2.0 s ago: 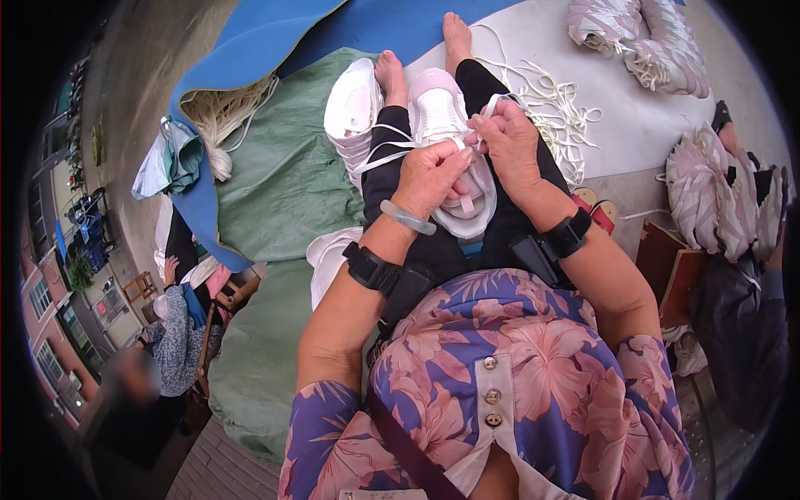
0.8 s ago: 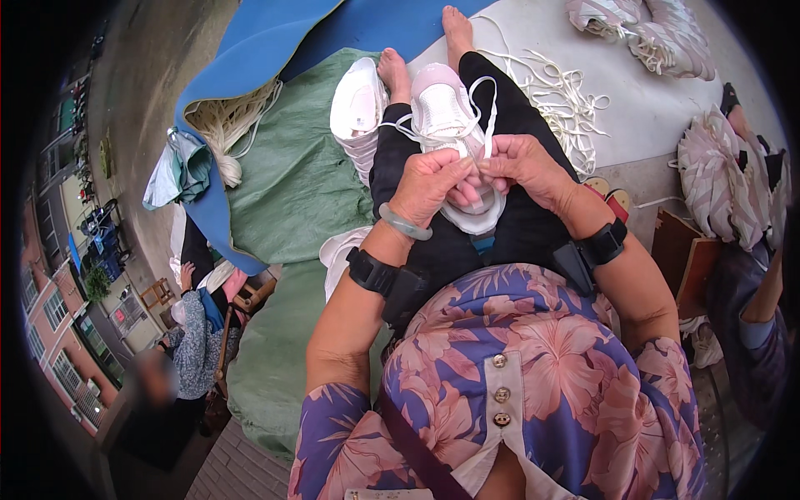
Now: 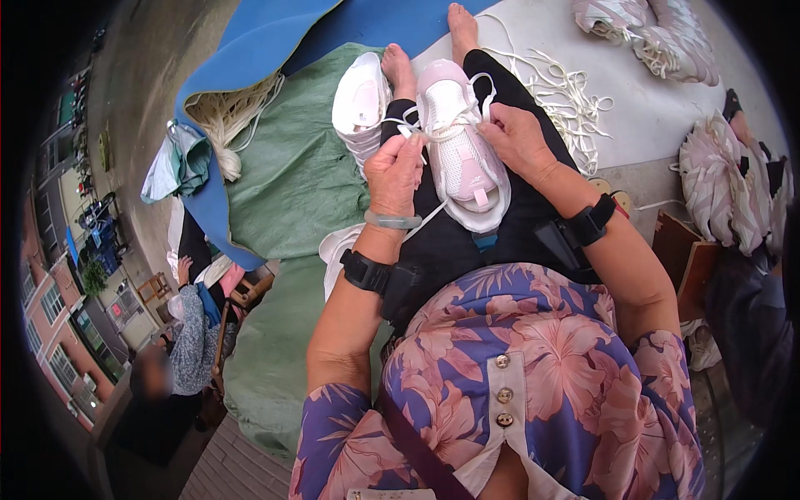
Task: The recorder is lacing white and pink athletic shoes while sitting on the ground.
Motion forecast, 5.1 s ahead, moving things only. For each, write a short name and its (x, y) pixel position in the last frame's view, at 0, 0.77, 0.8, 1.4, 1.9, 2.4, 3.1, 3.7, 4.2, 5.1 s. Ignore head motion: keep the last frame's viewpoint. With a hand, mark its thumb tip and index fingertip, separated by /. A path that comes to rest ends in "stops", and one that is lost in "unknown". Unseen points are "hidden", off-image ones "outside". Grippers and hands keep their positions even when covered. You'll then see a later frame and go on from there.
white shoelace: (452, 125) (451, 125) (452, 125) (457, 124) (452, 123) (457, 124) (451, 125) (452, 129) (440, 137) (469, 131)
left hand: (422, 141)/(429, 146) (422, 134)/(421, 135) (423, 133)/(422, 135) (426, 129)/(428, 131) (426, 129)/(427, 134) (426, 127)/(424, 129) (452, 146)/(424, 129) (448, 156)/(433, 139) (440, 157)/(431, 153) (443, 157)/(426, 152)
right hand: (480, 125)/(491, 129) (476, 125)/(483, 120) (477, 126)/(484, 122) (485, 116)/(488, 125) (470, 127)/(478, 124) (481, 126)/(503, 136) (476, 142)/(463, 128) (467, 150)/(459, 138) (444, 152)/(448, 147) (656, 223)/(660, 225)

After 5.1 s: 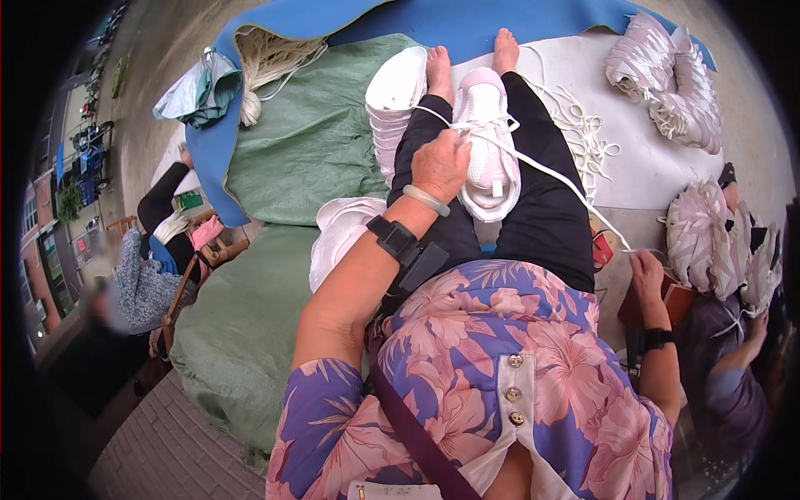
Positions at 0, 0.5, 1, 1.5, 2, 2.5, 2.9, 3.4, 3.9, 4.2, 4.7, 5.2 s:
white shoelace: (490, 135) (490, 131) (487, 135) (493, 135) (494, 134) (485, 134) (464, 136) (491, 130) (497, 136) (497, 132) (491, 130) (485, 132)
left hand: (466, 147)/(451, 140) (464, 122)/(464, 127) (461, 114)/(464, 126) (486, 132)/(484, 129) (493, 145)/(489, 136) (452, 157)/(450, 153) (291, 233)/(288, 228) (471, 146)/(476, 124) (472, 149)/(481, 131) (474, 147)/(481, 130) (466, 148)/(464, 142) (399, 177)/(402, 177)
right hand: (637, 255)/(640, 258) (526, 166)/(522, 143) (576, 202)/(579, 198) (495, 162)/(508, 136) (509, 154)/(503, 140) (512, 158)/(505, 125) (503, 162)/(503, 131) (507, 118)/(511, 98) (525, 145)/(523, 142) (524, 126)/(525, 122) (526, 116)/(524, 115) (504, 136)/(504, 127)

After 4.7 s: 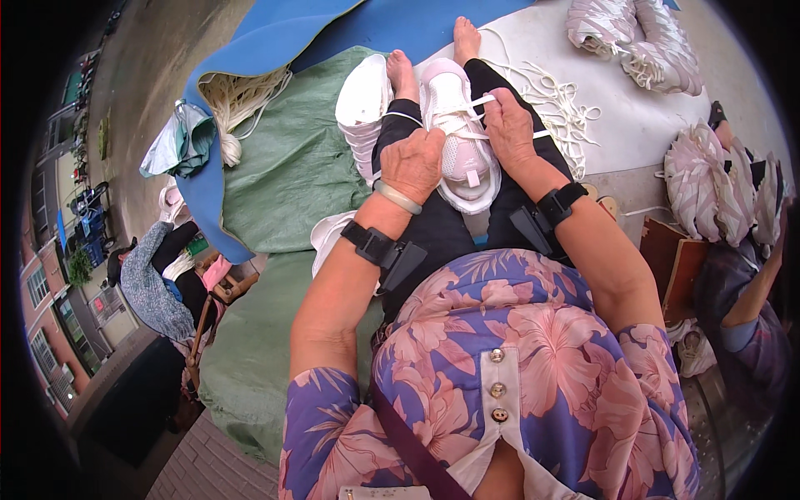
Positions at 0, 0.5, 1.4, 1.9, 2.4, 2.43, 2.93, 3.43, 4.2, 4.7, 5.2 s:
white shoelace: (459, 121) (451, 126) (462, 123) (458, 124) (455, 125) (454, 125) (459, 127) (437, 132) (450, 127) (458, 122) (459, 122)
left hand: (437, 145)/(433, 140) (374, 188)/(377, 188) (404, 163)/(407, 148) (366, 183)/(362, 178) (496, 323)/(503, 314) (494, 321)/(503, 312) (287, 226)/(288, 221) (218, 221)/(210, 209) (211, 233)/(209, 234) (407, 191)/(403, 205) (429, 131)/(428, 136)
right hand: (492, 99)/(490, 99) (473, 125)/(472, 116) (501, 134)/(508, 134) (507, 136)/(507, 132) (470, 127)/(467, 120) (467, 125)/(464, 118) (587, 121)/(571, 97) (616, 134)/(616, 128) (714, 187)/(712, 175) (527, 167)/(523, 173) (492, 124)/(489, 125)

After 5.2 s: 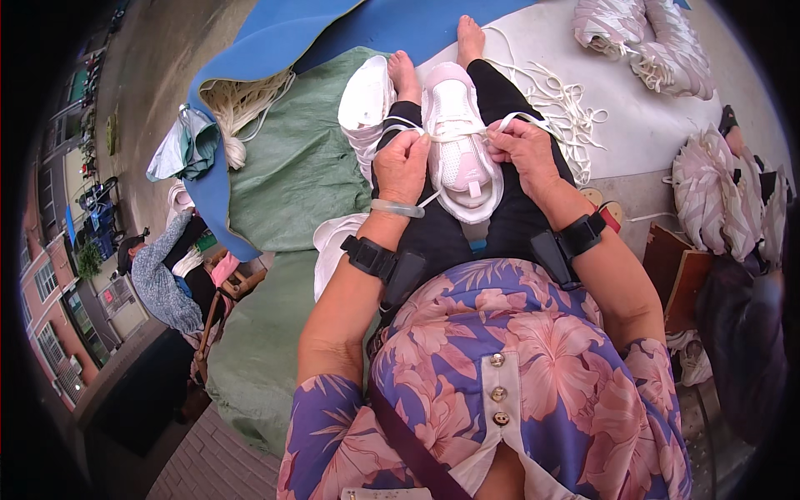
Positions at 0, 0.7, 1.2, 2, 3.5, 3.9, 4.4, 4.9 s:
left hand: (427, 139)/(426, 144) (428, 152)/(429, 162) (432, 140)/(432, 149) (457, 163)/(437, 138) (477, 169)/(475, 167) (441, 158)/(440, 151) (445, 154)/(446, 149) (452, 153)/(455, 147)
right hand: (490, 131)/(487, 132) (485, 136)/(488, 138) (488, 133)/(500, 138) (489, 136)/(489, 132) (505, 176)/(504, 168) (473, 162)/(470, 139) (479, 157)/(474, 148) (478, 147)/(471, 137)

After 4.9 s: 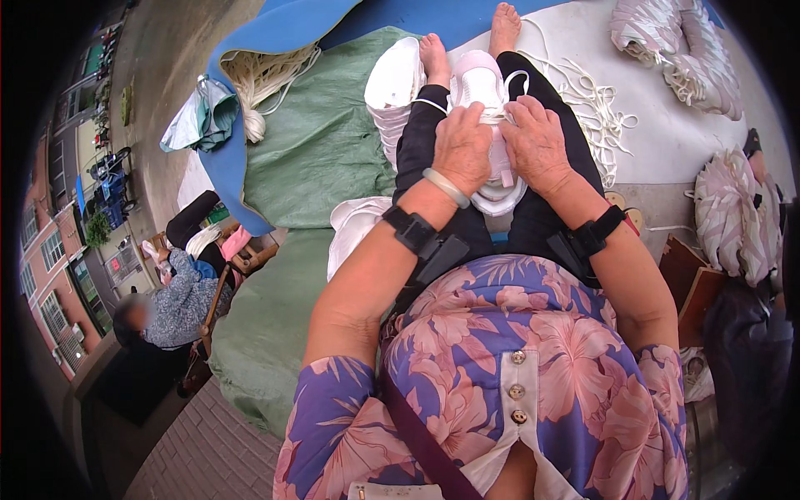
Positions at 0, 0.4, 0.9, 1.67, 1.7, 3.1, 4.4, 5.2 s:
white shoelace: (492, 115) (490, 115) (484, 126) (481, 122) (478, 122) (474, 123) (482, 133) (494, 127)
left hand: (485, 143)/(488, 137) (486, 138)/(483, 130) (444, 136)/(439, 125) (442, 100)/(450, 106) (440, 103)/(446, 109) (412, 105)/(419, 117) (457, 152)/(445, 136) (468, 147)/(466, 139)
right hand: (512, 139)/(505, 128) (510, 135)/(506, 125) (631, 160)/(633, 159) (551, 149)/(536, 125) (548, 150)/(533, 125) (529, 150)/(534, 146) (586, 191)/(585, 191) (565, 183)/(558, 181)

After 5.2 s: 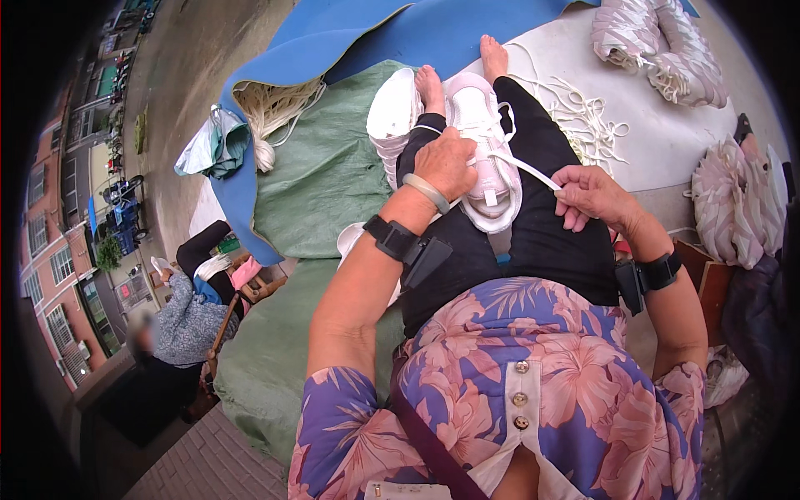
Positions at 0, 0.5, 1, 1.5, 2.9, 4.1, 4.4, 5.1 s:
left hand: (465, 166)/(463, 158) (460, 147)/(458, 142) (455, 151)/(457, 127) (461, 143)/(467, 136) (453, 169)/(448, 163) (481, 158)/(480, 145) (488, 157)/(485, 154) (454, 173)/(451, 176)
right hand: (559, 190)/(553, 190) (539, 204)/(533, 208) (538, 190)/(536, 196) (541, 191)/(538, 199) (515, 179)/(526, 132) (496, 177)/(511, 135) (501, 170)/(505, 138) (505, 170)/(501, 137)

